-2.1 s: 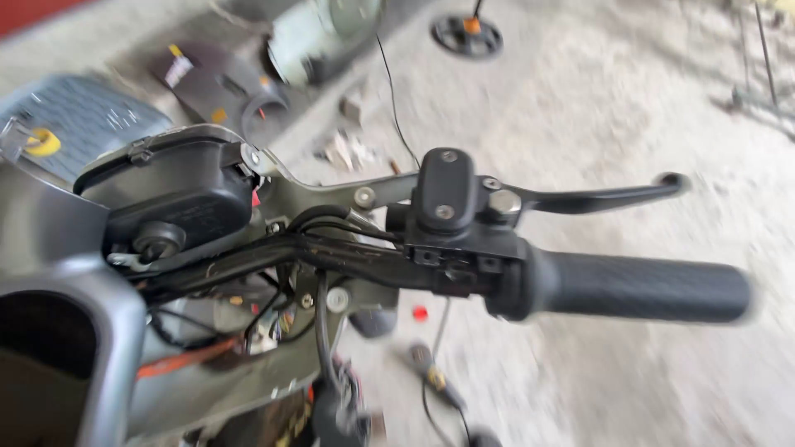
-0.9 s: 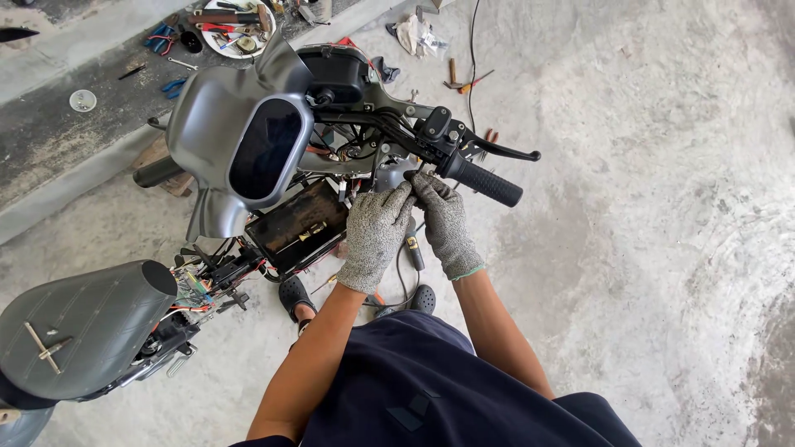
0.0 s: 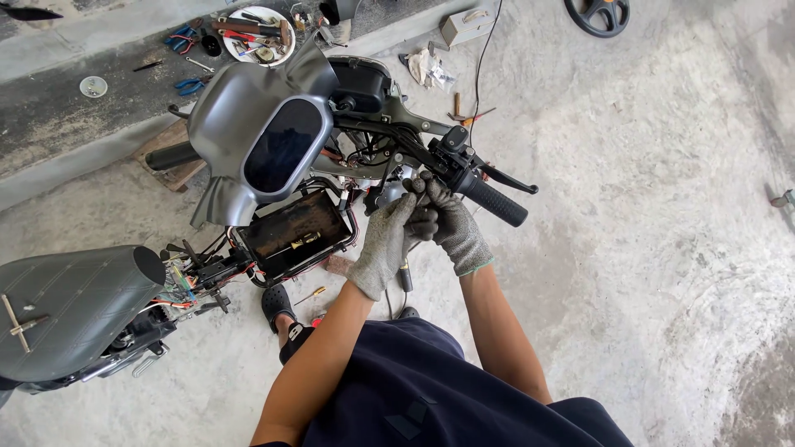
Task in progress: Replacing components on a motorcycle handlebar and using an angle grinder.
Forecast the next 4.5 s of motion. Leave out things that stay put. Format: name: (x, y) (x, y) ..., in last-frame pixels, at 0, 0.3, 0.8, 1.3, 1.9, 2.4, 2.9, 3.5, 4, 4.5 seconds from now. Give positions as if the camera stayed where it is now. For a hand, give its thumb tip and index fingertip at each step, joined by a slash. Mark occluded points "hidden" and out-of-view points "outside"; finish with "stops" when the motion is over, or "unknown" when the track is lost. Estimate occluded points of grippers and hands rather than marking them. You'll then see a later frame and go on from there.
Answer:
black switch housing with red button: (416, 196) (417, 191) (420, 196) (419, 195) (418, 194) hidden hidden (377, 204) (440, 184) (440, 184)
left hand: (411, 201)/(415, 197) (414, 215)/(421, 180) (425, 200)/(431, 190) (422, 224)/(430, 191) (422, 204)/(433, 212) (436, 204)/(431, 187) (456, 180)/(440, 168) (409, 201)/(394, 194) (181, 293)/(185, 301) (140, 270)/(116, 279)
right hand: (435, 182)/(424, 182) (432, 176)/(425, 175) (429, 198)/(419, 191) (432, 186)/(421, 183) (432, 190)/(423, 190) (436, 181)/(426, 184) (440, 187)/(432, 178) (397, 219)/(391, 211) (247, 346)/(253, 338) (230, 306)/(236, 299)

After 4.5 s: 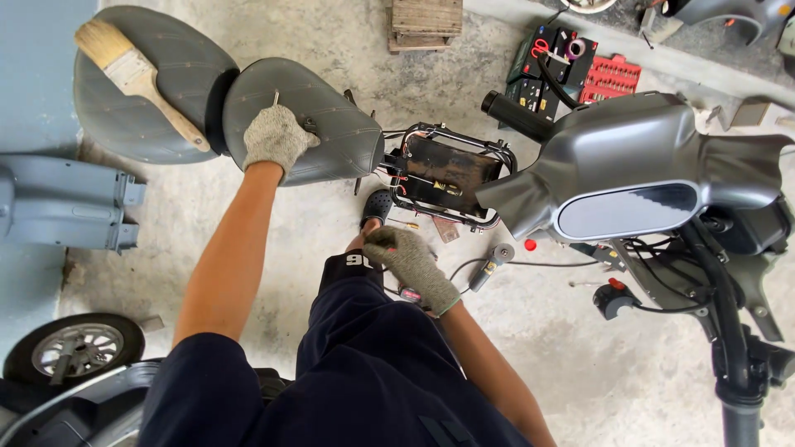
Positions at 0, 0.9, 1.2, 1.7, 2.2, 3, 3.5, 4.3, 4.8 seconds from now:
black brake lever with master cylinder: (773, 363) (773, 363) (773, 363) (773, 363) (773, 363) (683, 394) (666, 371) (694, 391) (681, 373)
scooter handlebar with black grip: (740, 395) (740, 395) (740, 395) (740, 395) (740, 395) (740, 395) (659, 436) (652, 423) (652, 423)
left hand: (317, 142)/(293, 130) (293, 166)/(291, 162) (256, 115)/(247, 111) (259, 115)/(253, 109) (259, 122)/(255, 110) (628, 398)/(682, 380) (652, 426)/(646, 416) (621, 393)/(611, 375) (659, 415)/(652, 369)
right hand: (366, 249)/(369, 241) (303, 163)/(307, 157) (309, 159)/(325, 149) (311, 143)/(321, 140) (385, 223)/(388, 218) (702, 412)/(664, 362) (686, 388)/(667, 372) (739, 392)/(695, 416) (703, 384)/(665, 409)

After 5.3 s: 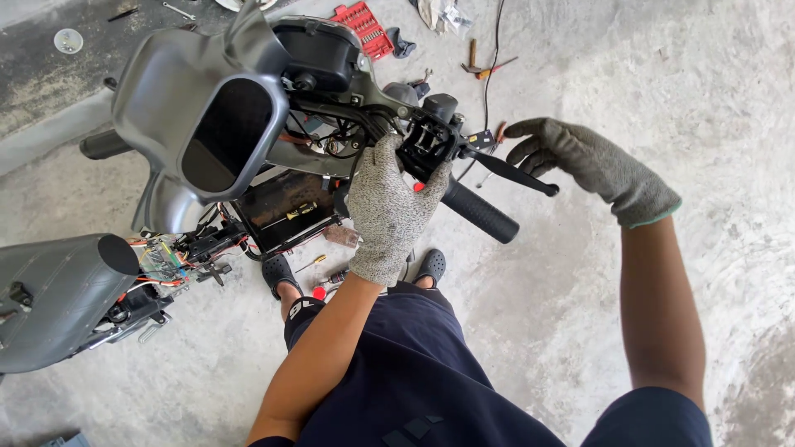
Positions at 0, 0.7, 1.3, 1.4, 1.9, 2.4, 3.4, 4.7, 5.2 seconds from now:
angle grinder: (400, 224) (400, 224) (400, 224) (400, 224) (387, 212) (398, 214) (435, 254) (346, 179) (339, 183)
black brake lever with master cylinder: (447, 128) (448, 139) (455, 82) (455, 82) (455, 82) (455, 82) (455, 82) (455, 82) (451, 103)
scooter handlebar with black grip: (445, 189) (445, 189) (445, 189) (445, 189) (445, 189) (445, 189) (445, 189) (445, 189) (449, 149)
left hand: (449, 167)/(401, 142) (383, 252)/(367, 226) (323, 263)/(312, 271) (311, 273)/(292, 281) (307, 300)/(294, 298) (355, 291)/(343, 282) (422, 274)/(458, 271) (356, 198)/(354, 161) (348, 196)/(347, 176)
right hand: (541, 132)/(504, 142) (548, 181)/(549, 158) (459, 246)/(456, 246) (435, 246)/(440, 247) (379, 233)/(394, 220) (390, 223)/(395, 219) (446, 347)/(431, 319) (380, 237)/(391, 208) (467, 119)/(469, 95)

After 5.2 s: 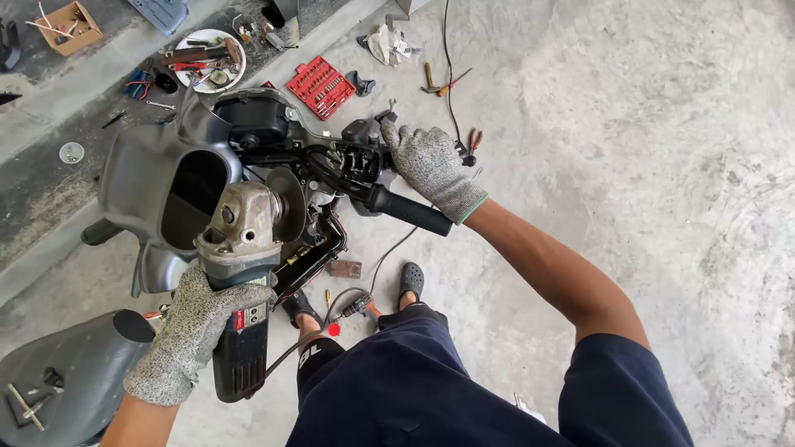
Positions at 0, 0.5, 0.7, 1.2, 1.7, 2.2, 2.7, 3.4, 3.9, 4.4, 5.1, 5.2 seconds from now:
angle grinder: (245, 279) (69, 145) (71, 148) (98, 223) (126, 225) (198, 149) (232, 146) (229, 140) stops
black brake lever with master cylinder: (373, 144) (379, 109) (380, 97) (383, 104) (382, 108) (383, 114) (373, 119) stops
scooter handlebar with black grip: (378, 199) (389, 155) (392, 140) (395, 146) (396, 150) (392, 158) (383, 162) stops
left hand: (262, 292)/(261, 265) (217, 223)/(230, 209) (230, 206)/(241, 194) (211, 228)/(225, 212) (221, 225)/(238, 214) (233, 158)/(251, 165) (253, 160)/(264, 154) stops
right hand: (401, 155)/(393, 129) (418, 141)/(429, 147) (422, 126)/(434, 118) (433, 129)/(450, 122) (427, 130)/(434, 122) (422, 143)/(429, 139) (410, 145)/(417, 137) stops

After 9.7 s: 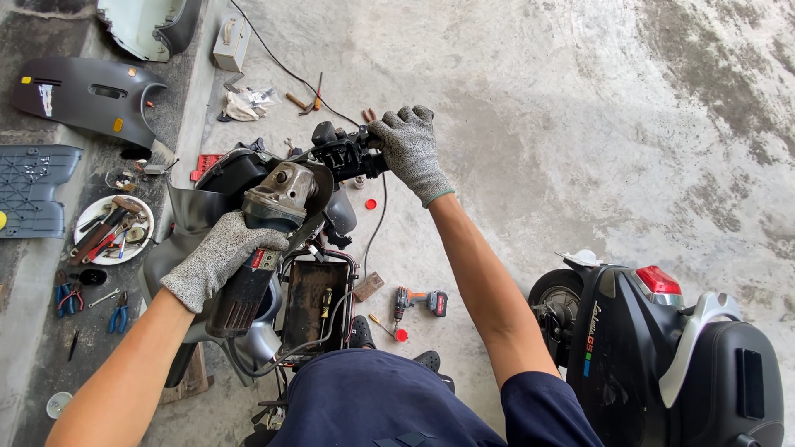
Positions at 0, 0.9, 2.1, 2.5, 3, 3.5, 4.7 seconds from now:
angle grinder: (266, 232) (248, 286) (244, 259) (248, 255) stops
black brake lever with master cylinder: (338, 140) (301, 117) (328, 126) (321, 136) (317, 142) stops
scooter handlebar with black grip: (373, 164) (340, 142) (363, 152) (356, 161) (354, 168) stops
left hand: (282, 245)/(279, 243) (268, 294)/(265, 268) (259, 275)/(264, 262) (264, 268)/(269, 255) (267, 266)/(268, 249) stops
right hand: (376, 142)/(373, 132) (337, 117)/(341, 109) (360, 122)/(362, 115) (356, 135)/(356, 125) (352, 141)/(353, 130) stops

